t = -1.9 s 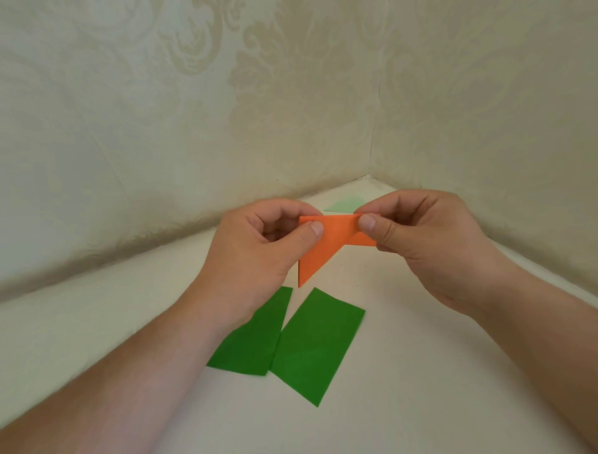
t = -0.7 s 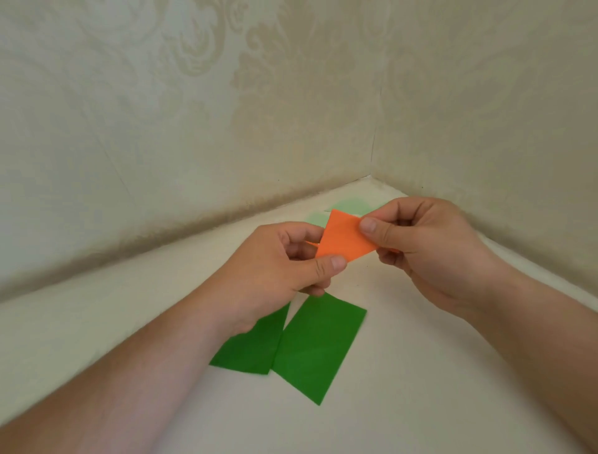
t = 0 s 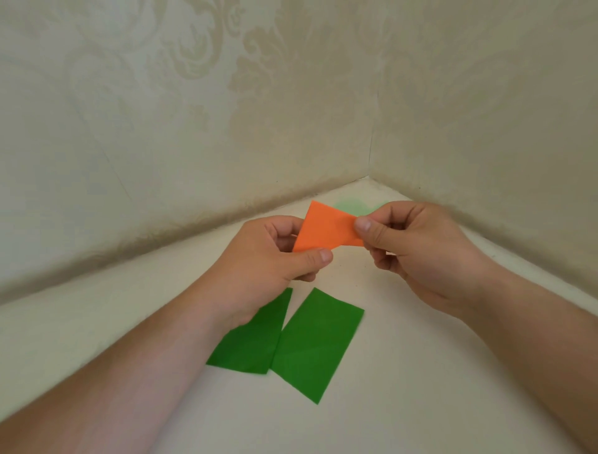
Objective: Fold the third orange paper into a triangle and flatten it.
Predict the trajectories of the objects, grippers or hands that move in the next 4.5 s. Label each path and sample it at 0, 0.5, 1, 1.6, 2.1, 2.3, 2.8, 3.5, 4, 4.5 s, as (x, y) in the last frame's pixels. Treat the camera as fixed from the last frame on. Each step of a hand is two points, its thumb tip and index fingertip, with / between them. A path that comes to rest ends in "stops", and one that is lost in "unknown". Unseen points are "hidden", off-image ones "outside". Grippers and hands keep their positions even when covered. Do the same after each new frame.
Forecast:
orange paper sheet: (327, 227) (326, 229) (341, 249) (339, 237) (333, 223) (335, 223) (330, 222) (325, 217) (335, 202) (337, 203)
left hand: (327, 257)/(325, 241) (331, 256)/(332, 241) (340, 267)/(335, 225) (334, 260)/(322, 245) (320, 238)/(322, 209) (322, 240)/(336, 224) (316, 236)/(320, 217) (321, 252)/(336, 233) (340, 256)/(333, 214) (329, 237)/(290, 175)
right hand: (356, 223)/(359, 236) (343, 238)/(348, 232) (351, 237)/(337, 208) (358, 231)/(363, 203) (349, 232)/(349, 227) (353, 233)/(351, 229) (350, 257)/(337, 241) (346, 257)/(345, 243) (355, 229)/(363, 223) (353, 222)/(370, 195)

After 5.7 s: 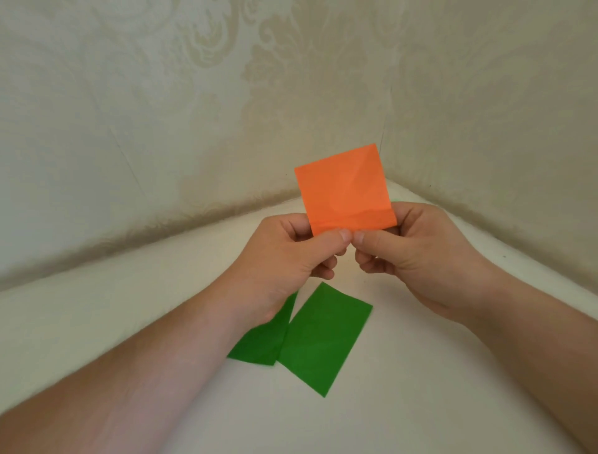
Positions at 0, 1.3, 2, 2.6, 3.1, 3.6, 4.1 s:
orange paper sheet: (346, 192) (345, 203) (341, 200) (336, 267) (324, 270) (325, 279) (325, 283)
left hand: (344, 237)/(346, 243) (344, 240)/(326, 259) (317, 225)/(320, 220) (327, 233)/(335, 223) (334, 232)/(341, 227) (339, 243)/(345, 237) (343, 248)/(347, 240)
right hand: (349, 237)/(351, 240) (363, 239)/(369, 253) (361, 243)/(355, 252) (364, 237)/(356, 218) (353, 263)/(338, 216) (353, 250)/(346, 245) (358, 253)/(353, 243)

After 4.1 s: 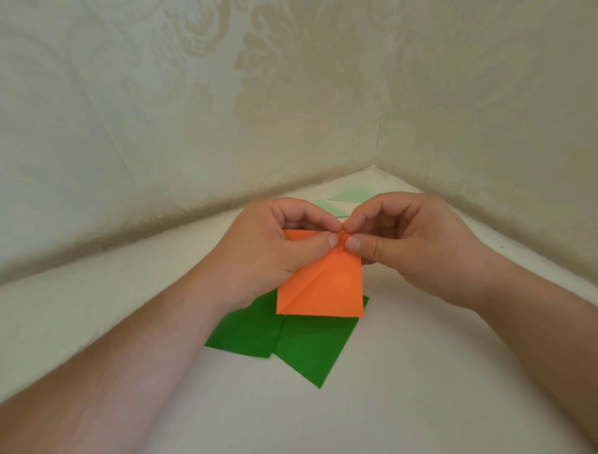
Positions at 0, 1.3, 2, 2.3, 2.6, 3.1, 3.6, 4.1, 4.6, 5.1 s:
orange paper sheet: (320, 275) (332, 278) (351, 282) (350, 283) (353, 279) (348, 286) (344, 288) (326, 264) (308, 240) (329, 229)
left hand: (339, 240)/(342, 232) (343, 231)/(344, 224) (335, 228)/(347, 237) (341, 229)/(347, 238) (343, 229)/(347, 238) (341, 235)/(346, 248) (343, 235)/(347, 244) (323, 237)/(329, 208) (322, 227)/(322, 210) (313, 203)/(334, 209)
right hand: (353, 245)/(348, 234) (346, 243)/(340, 219) (353, 243)/(350, 249) (350, 243)/(347, 247) (353, 246)/(345, 251) (351, 236)/(348, 240) (346, 235)/(343, 231) (361, 232)/(356, 236) (347, 241)/(343, 232) (359, 225)/(363, 216)

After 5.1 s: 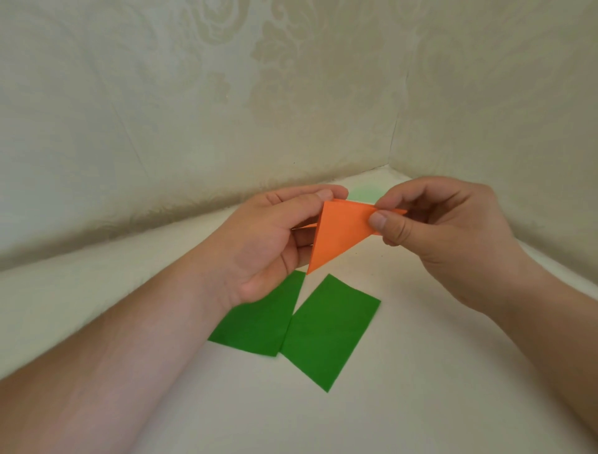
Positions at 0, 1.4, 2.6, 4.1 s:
orange paper sheet: (343, 227) (340, 233) (345, 213) (347, 217)
left hand: (327, 199)/(349, 206) (354, 216)/(363, 205) (344, 191)/(349, 193) (356, 202)/(360, 205)
right hand: (375, 224)/(380, 215) (370, 214)/(370, 214) (381, 192)/(378, 190) (385, 201)/(385, 215)

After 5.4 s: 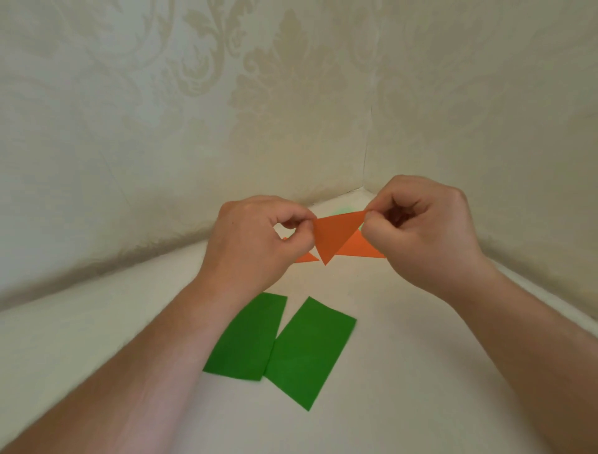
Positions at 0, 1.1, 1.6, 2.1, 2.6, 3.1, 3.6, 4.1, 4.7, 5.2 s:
orange paper sheet: (333, 232) (343, 255) (347, 252) (340, 248) (338, 247) (321, 231) (318, 221) (320, 228) (343, 258) (324, 238)
left hand: (305, 221)/(319, 220) (339, 232)/(337, 229) (329, 217)/(336, 217) (329, 217)/(334, 219) (328, 220)/(334, 222) (302, 204)/(308, 205) (293, 198)/(296, 198) (296, 207)/(300, 201) (333, 230)/(341, 233) (304, 207)/(314, 212)
right hand: (374, 217)/(370, 226) (344, 221)/(343, 228) (343, 223)/(344, 233) (342, 227)/(341, 231) (349, 232)/(347, 238) (349, 230)/(345, 235) (355, 223)/(361, 234) (354, 221)/(349, 223) (341, 232)/(343, 239) (354, 241)/(352, 247)

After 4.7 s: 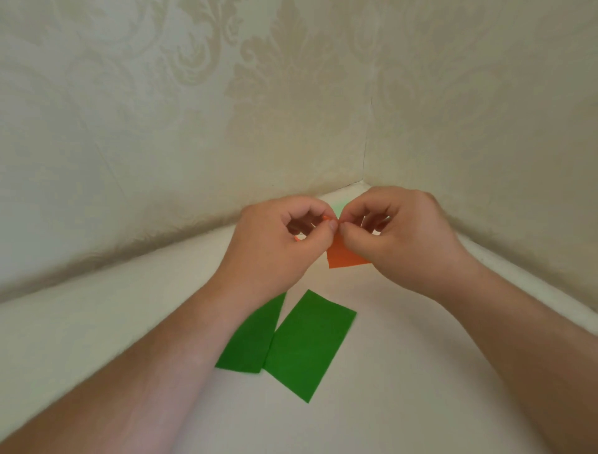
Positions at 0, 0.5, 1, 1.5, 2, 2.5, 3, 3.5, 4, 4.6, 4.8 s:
orange paper sheet: (343, 250) (324, 230) (286, 194) (337, 199) (333, 237) (330, 247) (324, 235) (340, 200) (356, 254) (359, 236) (350, 237)
left hand: (332, 222)/(340, 225) (303, 199)/(314, 203) (250, 163)/(261, 166) (352, 229)/(349, 232) (356, 246)/(342, 191) (337, 242)/(340, 244) (308, 221)/(314, 227) (315, 201)/(316, 196) (334, 225)/(335, 225) (334, 236)/(339, 240) (330, 238)/(337, 237)
right hand: (340, 224)/(342, 231) (354, 233)/(351, 239) (377, 226)/(378, 231) (349, 208)/(345, 216) (353, 230)/(350, 239) (343, 243)/(348, 250) (369, 232)/(371, 237) (352, 201)/(351, 194) (346, 222)/(345, 242) (347, 233)/(345, 238) (343, 236)/(342, 242)

